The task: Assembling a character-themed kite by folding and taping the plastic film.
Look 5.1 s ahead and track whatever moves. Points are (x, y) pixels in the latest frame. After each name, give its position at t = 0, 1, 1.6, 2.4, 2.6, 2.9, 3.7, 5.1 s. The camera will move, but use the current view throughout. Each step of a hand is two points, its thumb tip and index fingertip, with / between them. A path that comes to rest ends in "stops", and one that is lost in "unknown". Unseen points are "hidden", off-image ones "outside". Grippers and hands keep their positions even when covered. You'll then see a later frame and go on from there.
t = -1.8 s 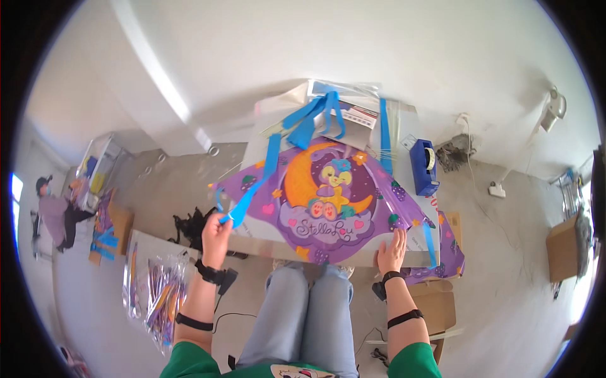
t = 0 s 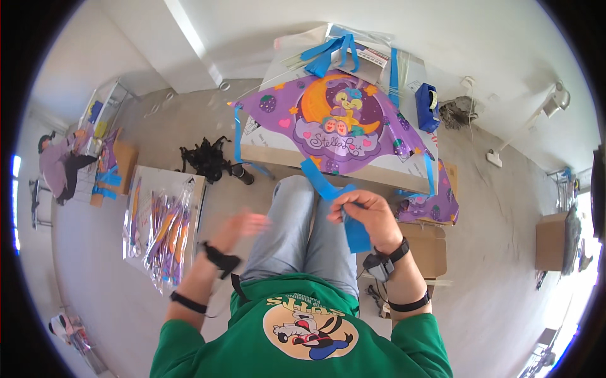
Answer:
blue tail ribbons: (341, 200) (326, 158) (327, 185) (315, 182) (317, 191) (317, 192) (312, 189) (314, 186)
left hand: (245, 210)/(265, 220) (339, 157)/(355, 159) (322, 176)/(336, 180) (309, 173)/(313, 167) (321, 178)/(311, 175) (318, 175)/(312, 173) (309, 165)/(309, 166) (308, 167)/(302, 168)
right hand: (346, 205)/(338, 203) (350, 166)/(348, 147) (343, 159)/(346, 171) (329, 173)/(345, 187) (327, 176)/(341, 188) (330, 177)/(342, 186) (327, 173)/(333, 177) (344, 169)/(340, 175)

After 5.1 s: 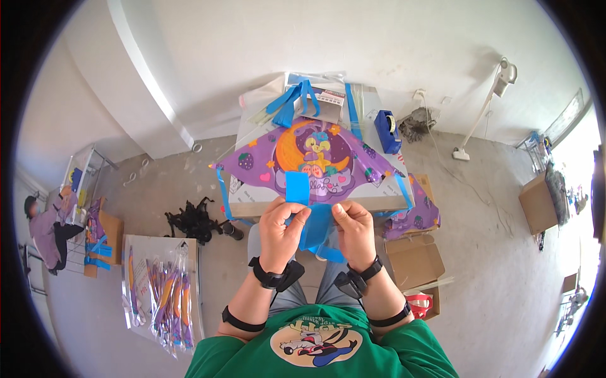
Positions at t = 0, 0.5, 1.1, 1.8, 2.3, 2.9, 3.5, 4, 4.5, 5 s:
blue tail ribbons: (315, 225) (320, 233) (325, 236) (323, 230) (321, 230) (321, 230) (321, 226) stops
left hand: (307, 211)/(302, 213) (308, 219)/(305, 220) (320, 229)/(320, 230) (314, 233)/(312, 234) stops
right hand: (337, 206)/(334, 212) (405, 231)/(404, 228) (330, 242)/(329, 242) (326, 225)/(325, 232) (324, 225)/(322, 231) (324, 226)/(321, 232) (327, 231)/(325, 213) unknown

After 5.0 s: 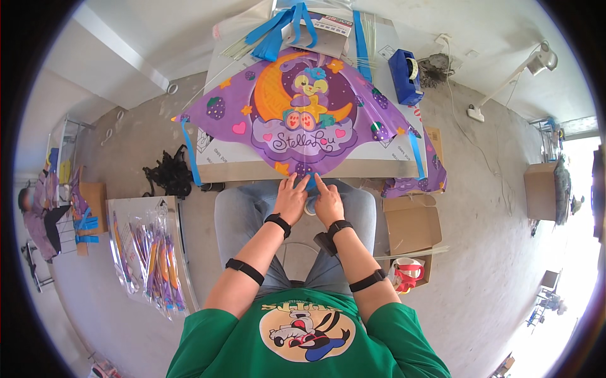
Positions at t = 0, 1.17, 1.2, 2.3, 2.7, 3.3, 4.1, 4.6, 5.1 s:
right hand: (320, 198)/(317, 174) (415, 93)/(417, 92) (412, 92)/(413, 92) (366, 142)/(364, 141) (318, 171)/(318, 164) (317, 172)/(325, 167) (318, 171)/(326, 167) (314, 170)/(325, 164) (317, 164)/(329, 167)

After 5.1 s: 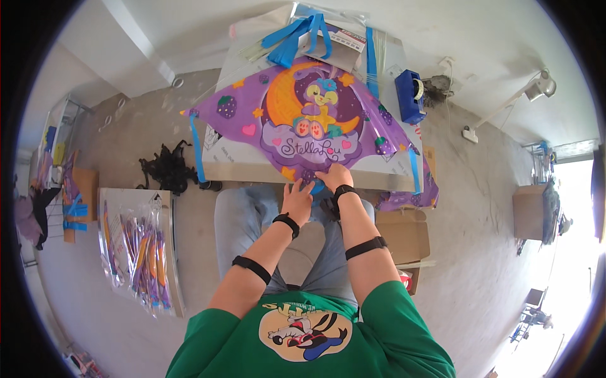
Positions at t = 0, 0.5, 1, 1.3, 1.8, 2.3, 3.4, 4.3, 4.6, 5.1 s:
blue tail ribbons: (317, 189) (314, 193) (311, 186) (315, 202) (315, 214) (315, 208) (298, 206) stops
left hand: (306, 201)/(308, 196) (306, 206)/(303, 202) (307, 193)/(306, 196) (314, 211)/(307, 215) (307, 215)/(308, 218) (294, 221)/(288, 219) (285, 200)/(297, 185) (286, 198)/(297, 185) unknown
right hand: (318, 173)/(329, 177) (314, 183)/(328, 176) (325, 189)/(315, 186) (323, 204)/(322, 204) (325, 208)/(323, 206) (335, 195)/(332, 194) (301, 188)/(310, 188) (308, 206)/(304, 185) stops

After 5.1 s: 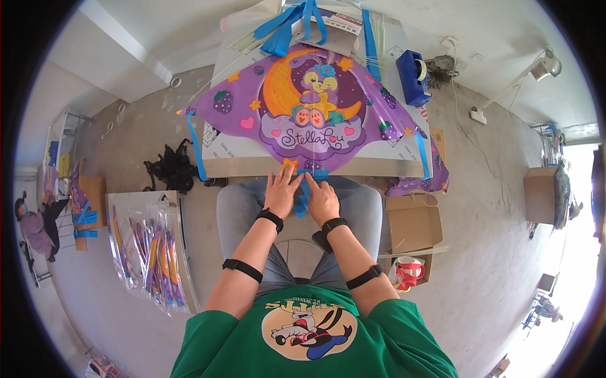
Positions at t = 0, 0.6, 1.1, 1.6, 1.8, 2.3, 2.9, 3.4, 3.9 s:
right hand: (315, 197)/(309, 174) (315, 197)/(310, 174) (325, 183)/(325, 166) (425, 111)/(427, 108) (427, 95)/(428, 93) (425, 92)/(425, 94) (424, 115)/(422, 116) (320, 169)/(318, 165) (309, 169)/(312, 162)

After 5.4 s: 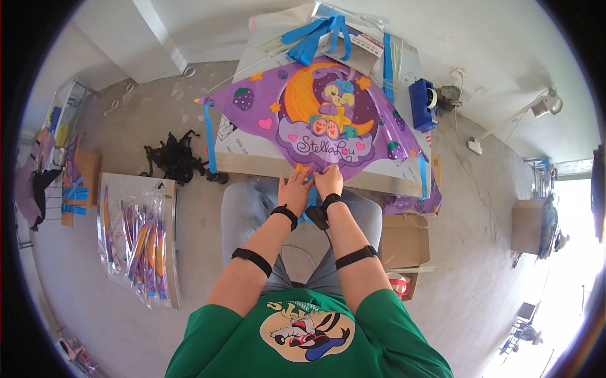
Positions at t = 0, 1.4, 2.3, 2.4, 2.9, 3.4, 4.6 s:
purple StellaLou kite: (327, 118) (327, 118) (327, 118) (327, 118) (327, 118) (324, 122) (324, 130)
blue tail ribbons: (312, 199) (311, 205) (313, 203) (313, 203) (313, 203) (311, 210) (305, 210)
right hand: (315, 173)/(326, 172) (316, 176)/(327, 174) (317, 195)/(333, 172) (319, 195)/(334, 172) (316, 194)/(329, 173) (322, 154)/(332, 151) (307, 183)/(321, 161)

